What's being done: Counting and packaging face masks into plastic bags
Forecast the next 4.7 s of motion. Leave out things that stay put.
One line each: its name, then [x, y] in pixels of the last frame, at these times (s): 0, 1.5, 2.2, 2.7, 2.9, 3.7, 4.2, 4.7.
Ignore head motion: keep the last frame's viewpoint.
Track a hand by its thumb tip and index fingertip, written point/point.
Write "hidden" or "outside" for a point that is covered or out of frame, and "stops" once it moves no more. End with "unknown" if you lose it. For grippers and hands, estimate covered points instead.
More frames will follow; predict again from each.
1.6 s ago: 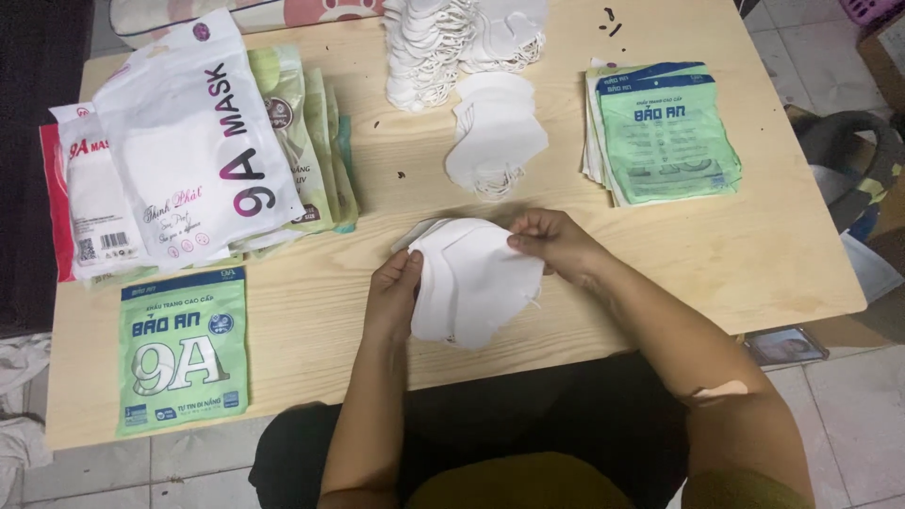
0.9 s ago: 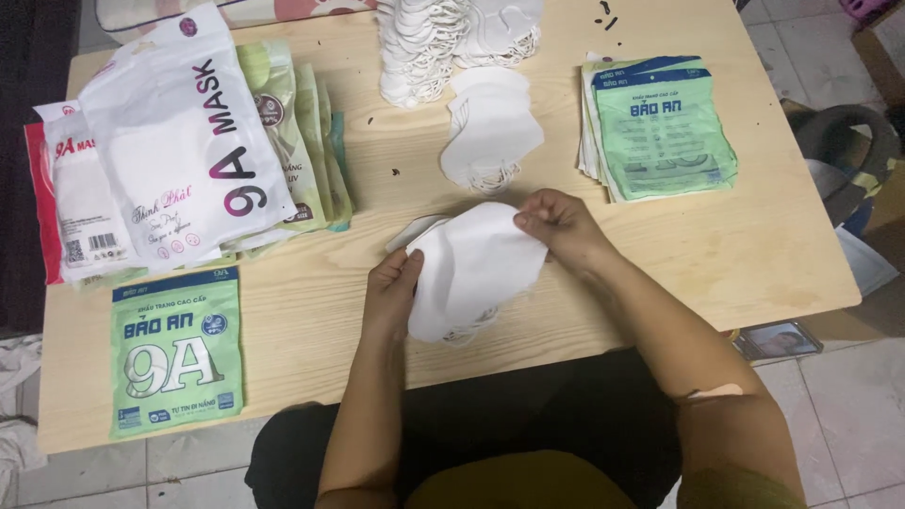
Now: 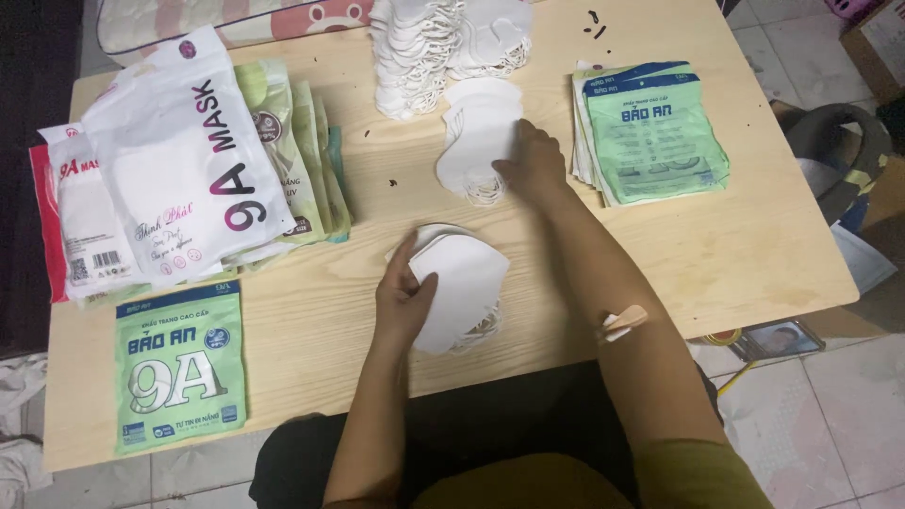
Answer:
white folded face mask: [477, 158] [454, 172] [457, 192] [463, 281] [463, 284] [462, 289] [463, 289] hidden
left hand: [427, 277]/[409, 238] [433, 278]/[443, 264] [434, 278]/[441, 262] [415, 260]/[431, 262] [421, 267]/[432, 267] [428, 270]/[434, 270] [421, 270]/[425, 260] [425, 267]/[429, 258]
right hand: [496, 166]/[521, 126] [481, 174]/[502, 150] [502, 159]/[512, 142] [485, 248]/[486, 235] [486, 250]/[491, 240] [482, 249]/[486, 242] [483, 249]/[485, 243] [480, 211]/[483, 204]

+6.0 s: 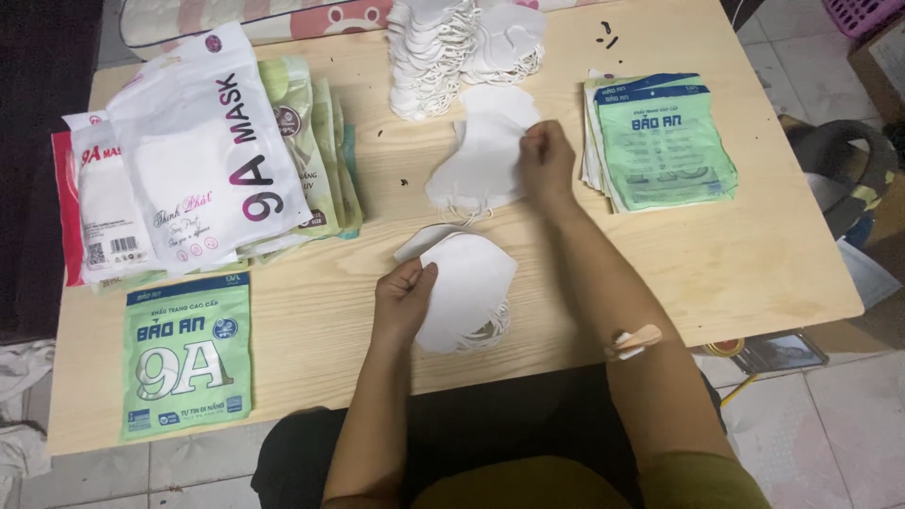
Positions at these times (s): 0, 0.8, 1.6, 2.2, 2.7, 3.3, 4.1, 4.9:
white folded face mask: [481, 167] [462, 287] hidden hidden hidden hidden hidden hidden
white folded face mask: hidden [480, 175] [469, 171] [482, 253] [464, 288] hidden hidden hidden
white folded face mask: hidden hidden hidden hidden [483, 174] [475, 174] [489, 205] [478, 278]
right hand: [526, 139]/[528, 135] [482, 247]/[482, 238] [503, 179]/[503, 168] [504, 226]/[495, 199] [489, 266]/[468, 245] [500, 184]/[517, 152] [513, 173]/[517, 165] [497, 240]/[495, 235]

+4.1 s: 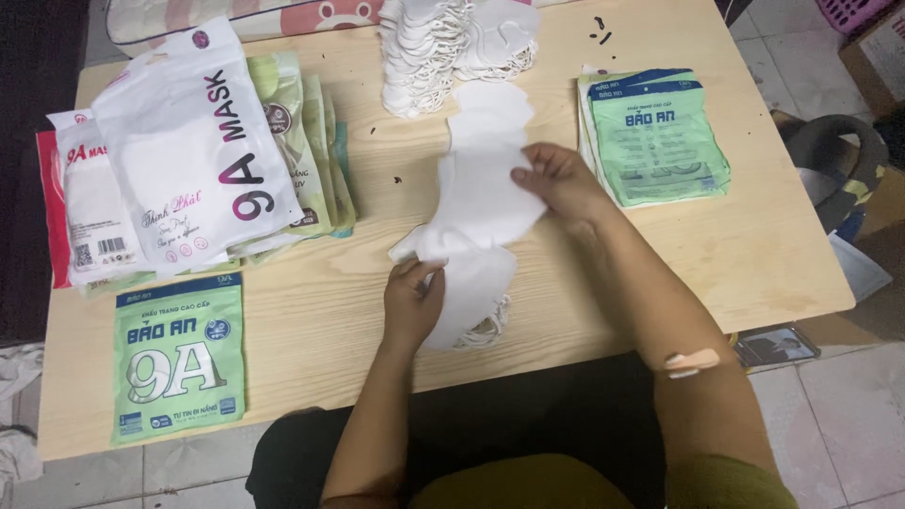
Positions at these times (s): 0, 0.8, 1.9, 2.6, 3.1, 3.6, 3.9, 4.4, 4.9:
stack of white face masks: [464, 297] [466, 287] [358, 272] [454, 287] [449, 287] stops
fanned stack of white face masks: [417, 236] [417, 236] [460, 212] [482, 170] stops
white folded face mask: [484, 202] [473, 277] hidden hidden hidden hidden hidden hidden hidden
white folded face mask: hidden hidden hidden hidden [482, 180] [462, 264] [451, 279] [450, 276] [457, 263]
left hand: [437, 273]/[445, 264] [422, 256]/[430, 252] [347, 274]/[344, 280] [429, 263]/[434, 253] [419, 261]/[427, 256] [412, 260]/[419, 255] stops
right hand: [507, 170]/[512, 162] [493, 238]/[490, 233] [451, 238]/[461, 171] [492, 173]/[518, 137] [511, 165]/[524, 153] [475, 225]/[474, 202] [457, 244]/[454, 227] [454, 242]/[453, 226] [476, 218]/[476, 207]

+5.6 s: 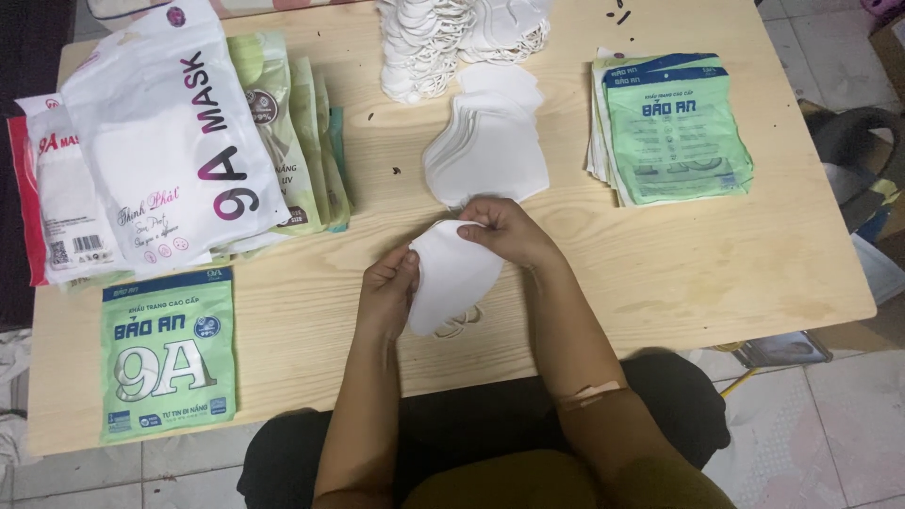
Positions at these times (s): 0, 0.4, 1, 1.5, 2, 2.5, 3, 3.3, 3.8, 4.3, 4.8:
white folded face mask: hidden hidden [491, 165] [456, 254] [449, 268] hidden hidden hidden hidden hidden hidden
white folded face mask: hidden hidden hidden hidden hidden [490, 163] [486, 168] [489, 183] [454, 266] [452, 271] [454, 259]
left hand: [414, 254]/[423, 243] [425, 258]/[428, 244] [422, 260]/[425, 253] [408, 258]/[413, 250] [405, 254]/[411, 247] [415, 260]/[419, 256] [418, 258]/[423, 252] [416, 258]/[422, 253] [404, 251]/[410, 247] [410, 253]/[415, 246] [399, 257]/[405, 253]
right hand: [459, 232]/[460, 223] [459, 236]/[457, 228] [516, 182]/[549, 147] [477, 214]/[479, 200] [471, 216]/[470, 210] [515, 186]/[552, 149] [539, 163]/[549, 157] [552, 165]/[564, 163] [486, 225]/[488, 213] [485, 228]/[487, 216] [491, 217]/[494, 208]

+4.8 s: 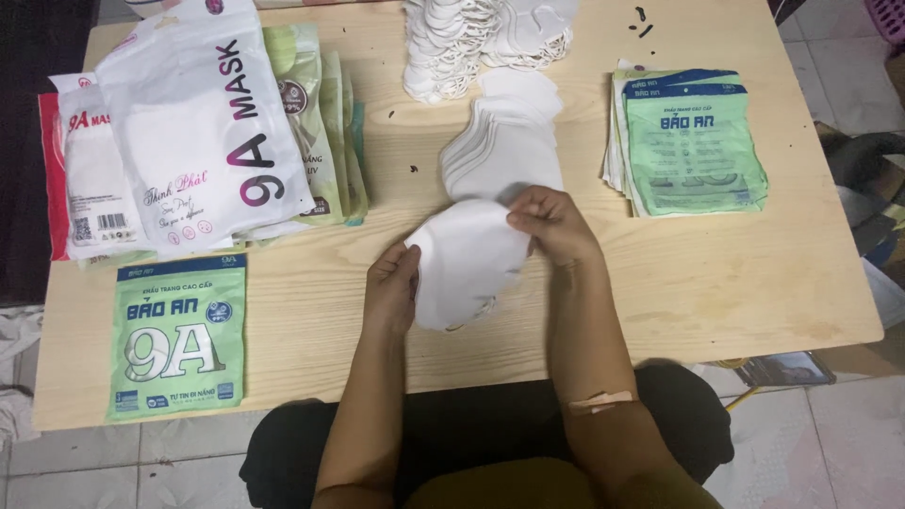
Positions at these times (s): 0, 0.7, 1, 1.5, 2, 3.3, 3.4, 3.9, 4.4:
white folded face mask: hidden [504, 168] [500, 169] [478, 243] [462, 266] hidden hidden hidden hidden
white folded face mask: hidden hidden hidden hidden hidden [503, 165] [502, 164] [491, 221] [459, 268]
left hand: [413, 254]/[419, 250] [425, 261]/[427, 253] [430, 257]/[433, 249] [426, 251]/[429, 248] [418, 247]/[426, 244] [428, 252]/[428, 245] [428, 252]/[429, 246] [425, 252]/[426, 245] [434, 252]/[433, 242]
right hand: [508, 219]/[512, 210] [534, 193]/[572, 160] [547, 176]/[558, 174] [506, 210]/[514, 190] [487, 233]/[493, 217] [529, 192]/[565, 161] [529, 192]/[566, 160] [537, 187]/[545, 182] [485, 240]/[488, 230]

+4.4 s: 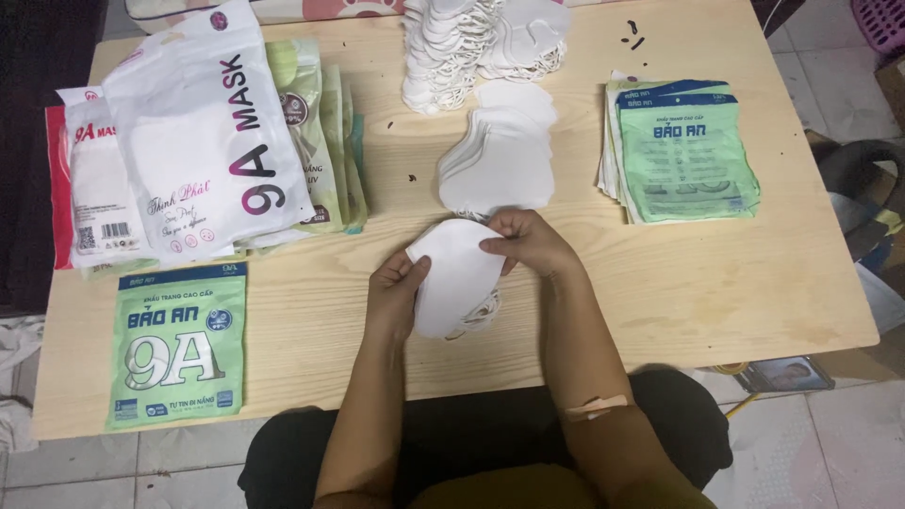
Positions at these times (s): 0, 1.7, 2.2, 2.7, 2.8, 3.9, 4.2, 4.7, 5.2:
stack of white face masks: [454, 277] [482, 301] [482, 306] [460, 310] [460, 309] [445, 303] [443, 307] [446, 314] [449, 313]
right hand: [481, 247]/[484, 237] [511, 310]/[506, 266] [498, 314]/[493, 287] [505, 272]/[488, 248] [509, 268]/[506, 234] [467, 314]/[454, 295] [474, 305]/[456, 290] [472, 314]/[461, 297] [479, 301]/[460, 287]

